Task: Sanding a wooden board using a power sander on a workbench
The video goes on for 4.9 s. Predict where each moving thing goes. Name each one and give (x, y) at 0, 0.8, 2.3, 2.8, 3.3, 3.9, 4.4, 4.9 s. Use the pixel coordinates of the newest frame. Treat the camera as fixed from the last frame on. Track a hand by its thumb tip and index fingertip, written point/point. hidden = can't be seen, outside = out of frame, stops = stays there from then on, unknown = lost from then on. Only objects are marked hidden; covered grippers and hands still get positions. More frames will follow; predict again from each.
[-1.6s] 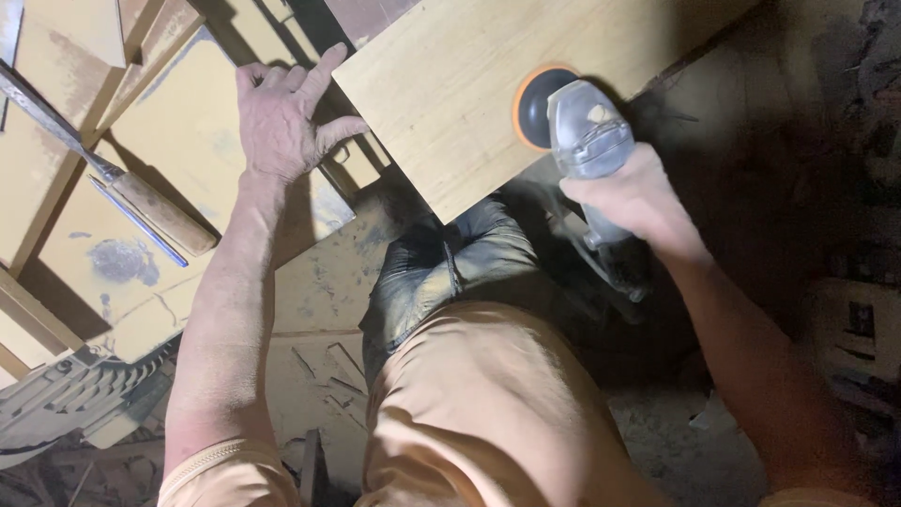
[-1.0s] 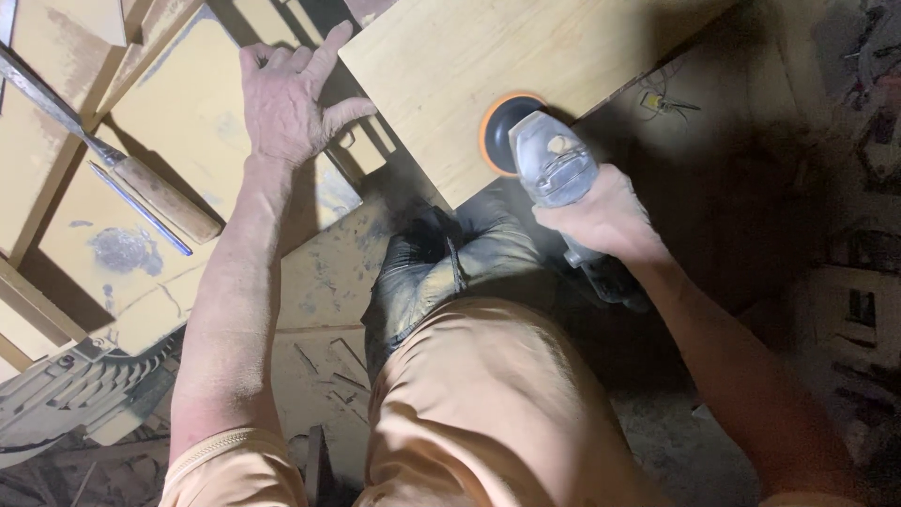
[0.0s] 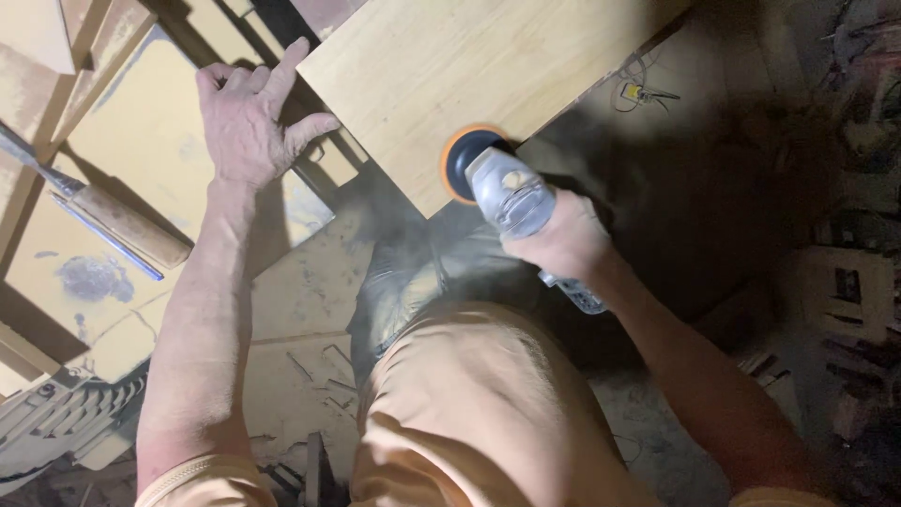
power sander with orange disc: (521, 207) (576, 120) (622, 76) (544, 116) (442, 213) (600, 41) outside (409, 138)
left hand: (336, 123)/(302, 39) (339, 124)/(303, 41) (339, 120)/(305, 39) (332, 119)/(301, 38) (325, 121)/(297, 33) (330, 120)/(302, 49) (328, 112)/(302, 37) (308, 104)/(292, 39)
right hand: (501, 242)/(526, 219) (548, 158)/(559, 145) (590, 124)/(599, 105) (524, 167)/(537, 155) (441, 230)/(459, 211) (570, 79)/(595, 61) outside (393, 173)/(435, 139)

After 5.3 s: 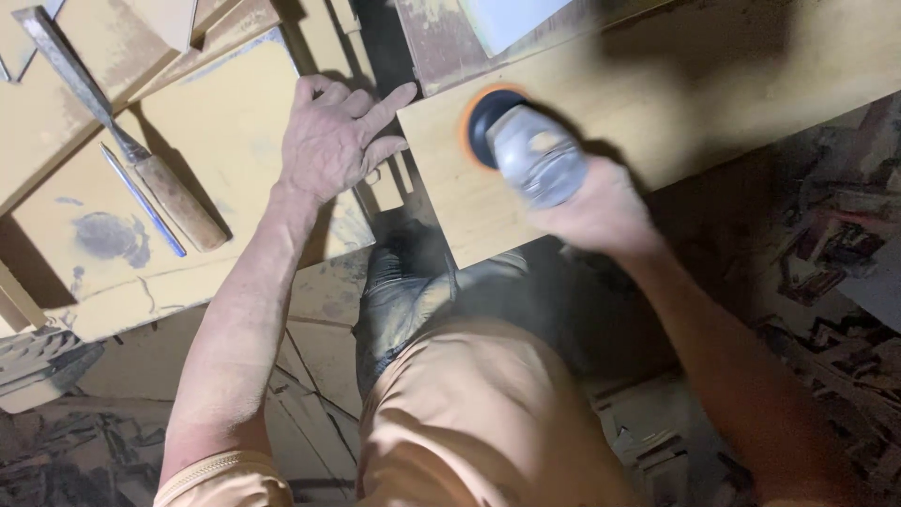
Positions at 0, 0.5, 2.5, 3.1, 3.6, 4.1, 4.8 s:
power sander with orange disc: (546, 172) (750, 95) (600, 187) (543, 253) (637, 224) (552, 287) (827, 188)
left hand: (405, 140)/(413, 87) (412, 137)/(374, 134) (404, 120)/(412, 89) (410, 139)/(407, 89) (411, 135)/(411, 80) (404, 131)/(411, 84) (572, 261)/(575, 203)
right hand: (527, 213)/(546, 193) (711, 122)/(718, 111) (566, 216)/(581, 210) (531, 285)/(547, 274) (604, 257)/(611, 243) (540, 314)/(553, 299) (785, 193)/(807, 190)

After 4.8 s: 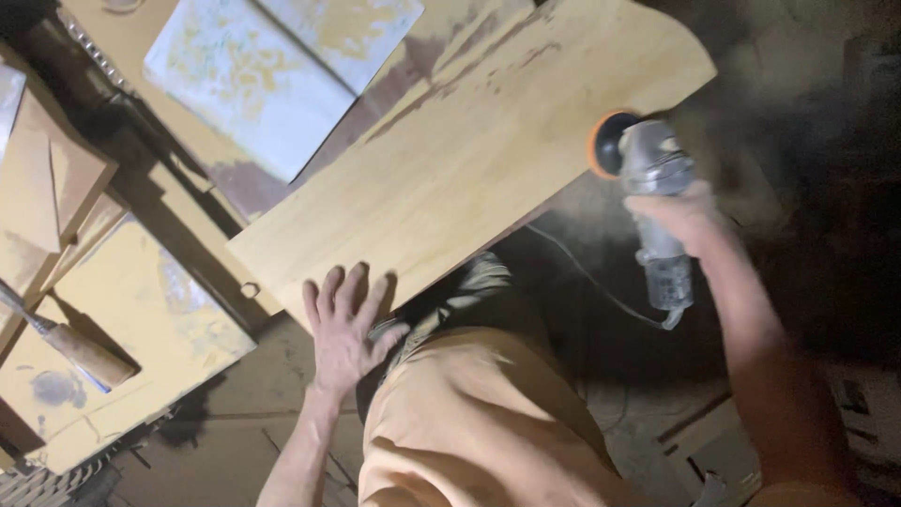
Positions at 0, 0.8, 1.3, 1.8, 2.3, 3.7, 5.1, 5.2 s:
power sander with orange disc: (656, 190) (714, 218) (699, 233) (711, 225) (723, 224) (726, 226) (774, 217) (768, 215)
long wooden board with curved end: (472, 162) (499, 145) (488, 145) (488, 145) (488, 145) (488, 145) (436, 191) (419, 180)
blue pen: (82, 370) (82, 370) (87, 367) (308, 269) (444, 191) (50, 416) stops
left hand: (404, 325)/(382, 275) (359, 293)/(354, 290) (104, 380)/(97, 380) (305, 293)/(297, 257) (456, 183)/(454, 155) (360, 342)/(335, 282) (254, 458)/(255, 416) (247, 399)/(229, 379)
right hand: (615, 206)/(647, 195) (746, 165)/(741, 179) (714, 197)/(709, 210) (699, 220)/(698, 226) (706, 217)/(701, 222) (710, 220)/(707, 223) (769, 203)/(764, 209) (763, 202)/(758, 208)

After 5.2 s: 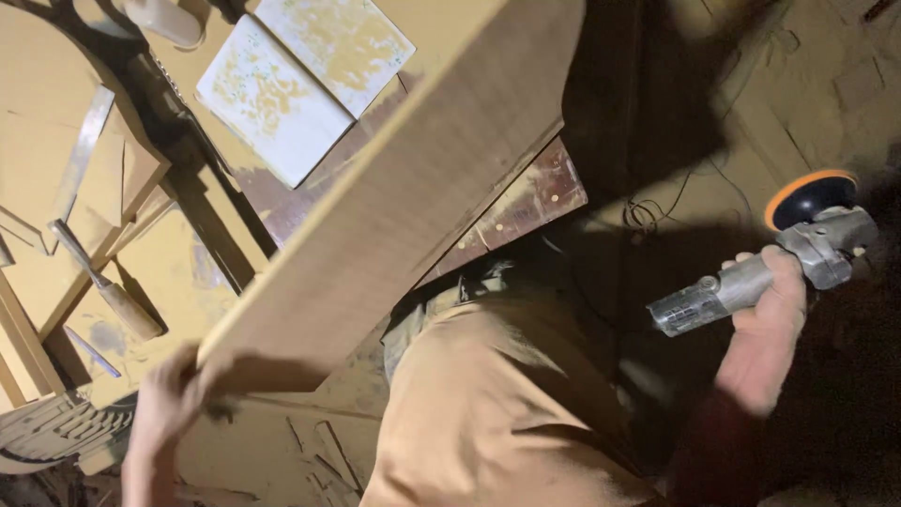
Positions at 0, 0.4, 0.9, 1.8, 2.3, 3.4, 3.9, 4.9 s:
power sander with orange disc: (774, 263) (755, 260) (628, 215) (616, 140) (554, 159) (444, 195) (533, 87) outside
long wooden board with curved end: (415, 197) (429, 178) (448, 177) (444, 174) (441, 177) (447, 162) stops
left hand: (230, 366)/(223, 348) (286, 287)/(257, 308) (287, 244)/(256, 264) (274, 223)/(270, 224) (272, 224)/(272, 224) (280, 226)/(270, 216) (285, 228)/(274, 221) (278, 225)/(273, 220)
right hand: (768, 249)/(766, 256) (737, 247)/(743, 251) (600, 246)/(609, 235) (593, 167)/(600, 161) (532, 191)/(547, 179) (430, 228)/(458, 208) (501, 121)/(535, 101) (562, 25)/(568, 17)

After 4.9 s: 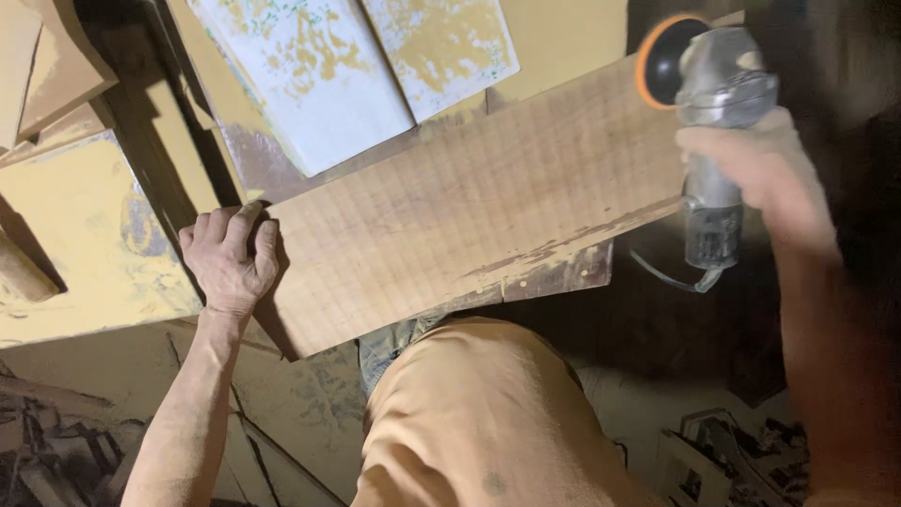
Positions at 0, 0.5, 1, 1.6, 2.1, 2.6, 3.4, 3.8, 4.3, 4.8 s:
power sander with orange disc: (718, 127) (539, 173) (382, 235) (559, 171) (663, 138) (748, 109) (742, 114) (642, 144) (453, 187) (419, 205)
left hand: (271, 218)/(262, 205) (261, 217)/(257, 209) (253, 215)/(242, 205) (264, 217)/(254, 212) (261, 222)/(250, 218) (258, 219)/(250, 216) (259, 216)/(253, 214) (259, 215)/(256, 221) (241, 213)/(246, 213) (240, 212)/(244, 211)
right hand: (682, 140)/(689, 132) (508, 206)/(532, 185) (363, 272)/(399, 246) (521, 203)/(559, 188) (620, 160)/(652, 144) (718, 117)/(728, 112) (711, 133)/(710, 133) (604, 168)/(625, 156) (421, 222)/(455, 202) (400, 240)/(437, 220)

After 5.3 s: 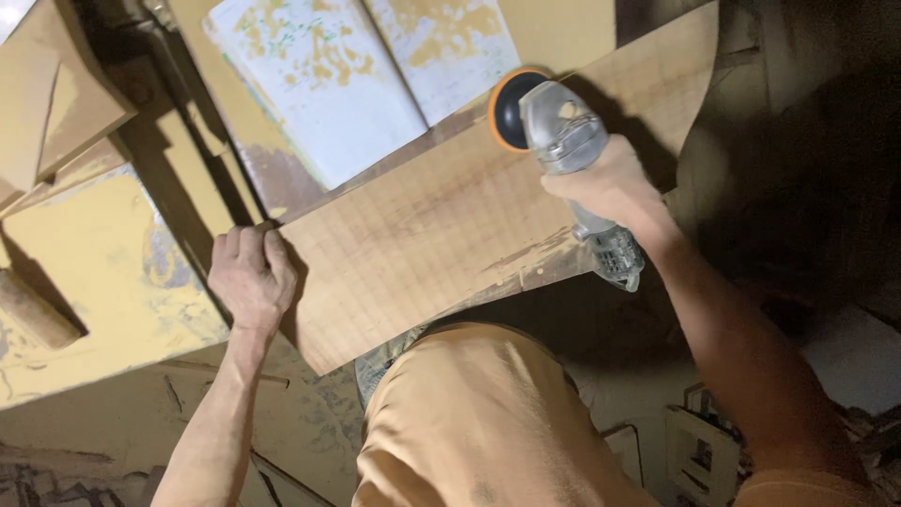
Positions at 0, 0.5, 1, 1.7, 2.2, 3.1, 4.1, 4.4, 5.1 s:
power sander with orange disc: (574, 151) (702, 103) (752, 103) (672, 154) (561, 197) (524, 221) (636, 182) (676, 172) (708, 181)
left hand: (269, 234)/(270, 234) (272, 233)/(270, 238) (270, 233)/(269, 237) (271, 232)/(270, 243) (273, 228)/(272, 234) (285, 222)/(267, 235) stops
right hand: (539, 182)/(561, 167) (674, 128)/(679, 118) (728, 121)/(726, 119) (645, 177)/(651, 166) (529, 226)/(553, 207) (497, 251)/(522, 233) (589, 200)/(621, 184) (645, 183)/(651, 172) (680, 190)/(684, 185)

